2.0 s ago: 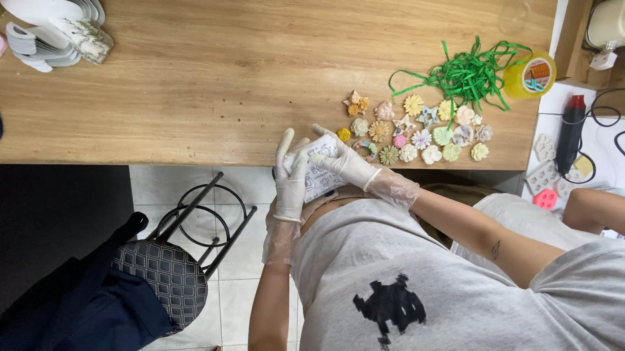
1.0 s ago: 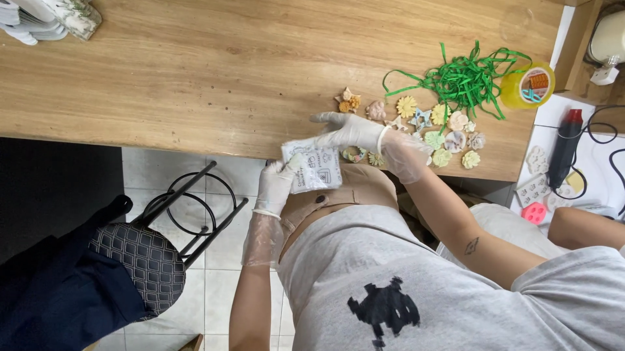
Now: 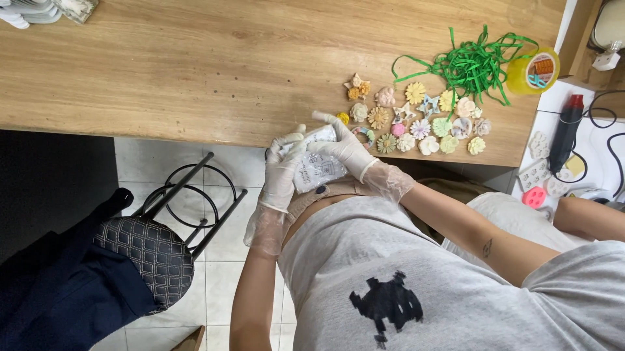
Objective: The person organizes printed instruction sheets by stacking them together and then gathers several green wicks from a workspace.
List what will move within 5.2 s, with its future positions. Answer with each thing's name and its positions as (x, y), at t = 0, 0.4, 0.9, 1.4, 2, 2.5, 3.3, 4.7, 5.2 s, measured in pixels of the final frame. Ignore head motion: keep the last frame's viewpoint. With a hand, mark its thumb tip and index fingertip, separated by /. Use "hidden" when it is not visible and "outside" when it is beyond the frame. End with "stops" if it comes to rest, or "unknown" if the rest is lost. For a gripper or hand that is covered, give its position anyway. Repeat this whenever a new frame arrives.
small stack of printed instruction sheets: (315, 160) (314, 160) (315, 161) (316, 160) (317, 160) (316, 148) (321, 130) (270, 145) (362, 28)
left hand: (303, 147)/(299, 138) (304, 145)/(295, 134) (303, 158)/(305, 148) (310, 158)/(303, 150) (310, 157)/(306, 150) (302, 152)/(298, 142) (301, 118)/(305, 110) outside outside
right hand: (312, 151)/(311, 120) (310, 148)/(312, 132) (309, 154)/(310, 116) (314, 153)/(315, 124) (318, 149)/(314, 144) (316, 135)/(311, 127) (394, 165)/(438, 94) (283, 136)/(276, 102) (368, 43)/outside

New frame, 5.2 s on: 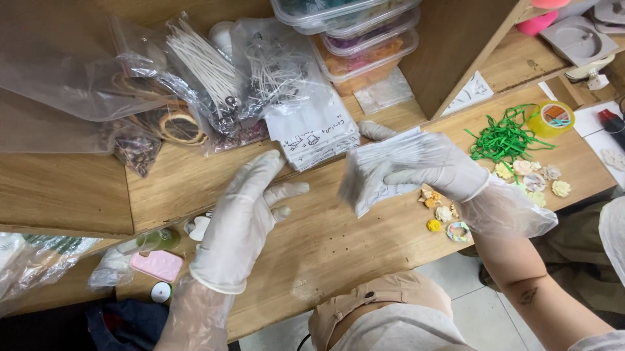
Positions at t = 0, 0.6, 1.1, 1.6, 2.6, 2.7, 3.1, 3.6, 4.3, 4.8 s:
small stack of printed instruction sheets: (386, 171) (394, 164) (390, 158) (395, 158) (369, 146) (358, 139) (330, 146) (318, 149) (322, 147) (317, 151)
large stack of printed instruction sheets: (311, 127) (311, 127) (320, 111) (330, 113) (312, 94) (308, 93) (307, 93) (315, 103) (317, 109) (315, 114)
left hand: (263, 162)/(279, 151) (300, 129)/(305, 135) (294, 110)/(295, 117) (313, 102)/(319, 100) (295, 82)/(297, 82) (292, 81)/(291, 81) (287, 81)/(287, 82) (301, 93)/(306, 94) (300, 142)/(297, 134) (327, 159)/(287, 114)
right hand: (394, 175)/(371, 154) (404, 176)/(380, 155) (399, 169)/(379, 142) (406, 172)/(384, 147) (400, 166)/(375, 139) (385, 163)/(357, 136) (353, 153)/(326, 120) (335, 127)/(333, 115) (329, 125)/(329, 108) (324, 130)/(322, 116)

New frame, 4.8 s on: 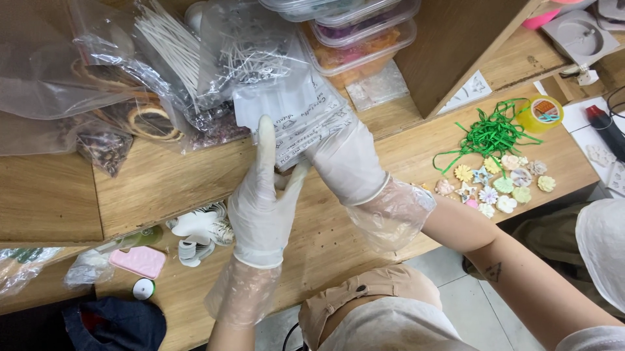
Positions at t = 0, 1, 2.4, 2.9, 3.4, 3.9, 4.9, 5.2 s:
small stack of printed instruction sheets: (293, 159) (305, 159) (322, 168) (312, 168) hidden hidden hidden hidden
large stack of printed instruction sheets: (291, 115) (300, 114) (298, 131) (294, 133) (290, 134) (289, 136) (353, 113) (353, 113)
left hand: (305, 167)/(255, 121) (320, 172)/(270, 119) (327, 186)/(256, 142) (320, 179)/(257, 147) (301, 167)/(250, 149) (308, 169)/(244, 151) (382, 180)/(308, 148) (396, 225)/(363, 195)
right hand: (301, 134)/(300, 117) (359, 190)/(359, 170) (336, 176)/(332, 110) (327, 172)/(330, 106) (317, 163)/(337, 105) (316, 174)/(334, 105) (409, 226)/(426, 205) (425, 262)/(425, 251)

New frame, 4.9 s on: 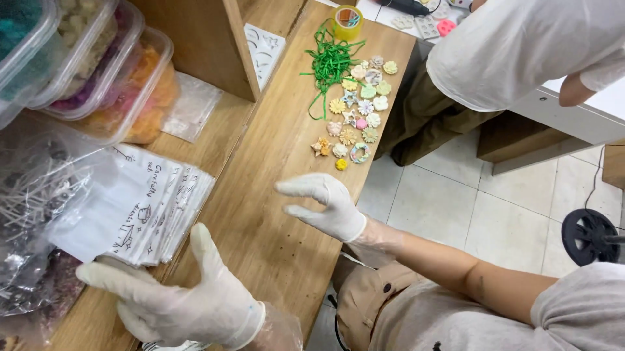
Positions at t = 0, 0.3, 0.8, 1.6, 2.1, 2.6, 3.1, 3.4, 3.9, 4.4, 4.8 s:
green ribbon wick: hidden hidden hidden hidden hidden (367, 81) (336, 133) (309, 150) (299, 144) (339, 87) (343, 95)
green ribbon wick: (313, 107) (313, 107) (313, 107) (313, 107) (313, 107) (313, 107) (313, 107) (305, 114) (324, 107) (357, 92) (355, 89)
left hand: (215, 214)/(91, 271) (267, 231)/(212, 240) (277, 204)/(254, 206) (336, 127)/(318, 120) (364, 71)/(357, 67) (363, 89)/(344, 71) (343, 134)/(347, 132) (318, 150)/(315, 144) (305, 144)/(303, 140) (345, 90)/(349, 87) (351, 100)/(353, 99)
right hand: (287, 215)/(280, 190) (342, 211)/(335, 203) (357, 108)/(360, 105) (351, 89)/(354, 86) (380, 74)/(374, 70) (382, 72)/(367, 71) (341, 90)/(333, 84) (314, 127)/(315, 120) (335, 135)/(333, 134) (367, 78)/(360, 70) (359, 74)/(357, 68)

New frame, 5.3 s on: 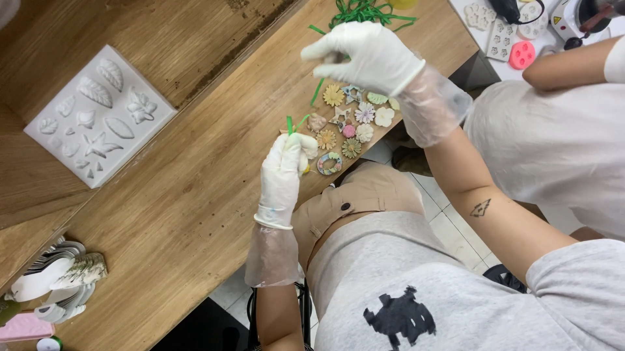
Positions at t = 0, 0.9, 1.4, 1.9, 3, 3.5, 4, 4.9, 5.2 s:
green ribbon wick: (290, 127) (225, 147) (229, 106) (285, 81) (253, 151) (169, 160) (215, 161) (246, 103) (260, 93)
green ribbon wick: (317, 92) (310, 81) (287, 104) (301, 95) (279, 158) hidden hidden hidden hidden
green ribbon wick: hidden hidden hidden hidden hidden hidden (335, 49) (325, 92) (297, 102)
left hand: (296, 140)/(310, 143) (233, 154)/(250, 161) (242, 110)/(260, 104) (296, 94)/(314, 96) (169, 131)/(193, 156) (168, 167)/(192, 190) (223, 162)/(241, 167) (258, 109)/(278, 116) (273, 100)/(292, 115)
right hand: (318, 72)/(310, 56) (306, 98)/(308, 92) (298, 107)/(297, 97) (301, 78)/(304, 71) (305, 158)/(318, 167) (356, 111)/(361, 106) (340, 55)/(336, 51) (336, 93)/(337, 86) (313, 106)/(309, 97)

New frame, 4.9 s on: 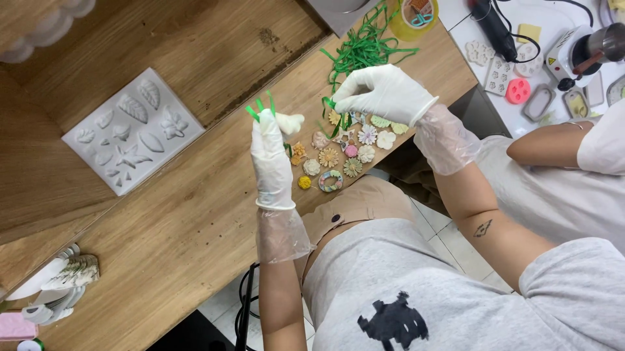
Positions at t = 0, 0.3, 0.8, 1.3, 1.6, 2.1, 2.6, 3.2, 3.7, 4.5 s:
green ribbon wick: (256, 113) (270, 104) (239, 114) (218, 136) (219, 142) (177, 176) (153, 207) (193, 156) (266, 119) (262, 139)
green ribbon wick: (330, 107) (303, 115) (290, 109) (233, 129) (229, 132) (191, 163) (162, 199) (201, 148) hidden hidden
green ribbon wick: hidden hidden hidden hidden hidden (229, 162) (250, 118) (236, 168) (278, 115) hidden
left hand: (267, 119)/(285, 127) (281, 112)/(297, 126) (240, 114)/(244, 118) (224, 135)/(242, 130) (228, 144)/(243, 134) (186, 181)/(210, 194) (161, 216)/(183, 219) (196, 163)/(224, 159) (277, 126)/(296, 123) (266, 149)/(280, 159)
right hand: (340, 109)/(341, 103) (318, 119)/(315, 111) (296, 111)/(297, 105) (239, 140)/(240, 130) (230, 137)/(238, 131) (216, 128)/(220, 119) (244, 147)/(247, 146) (255, 152)/(255, 149) (286, 108)/(287, 100) (373, 86)/(374, 86)

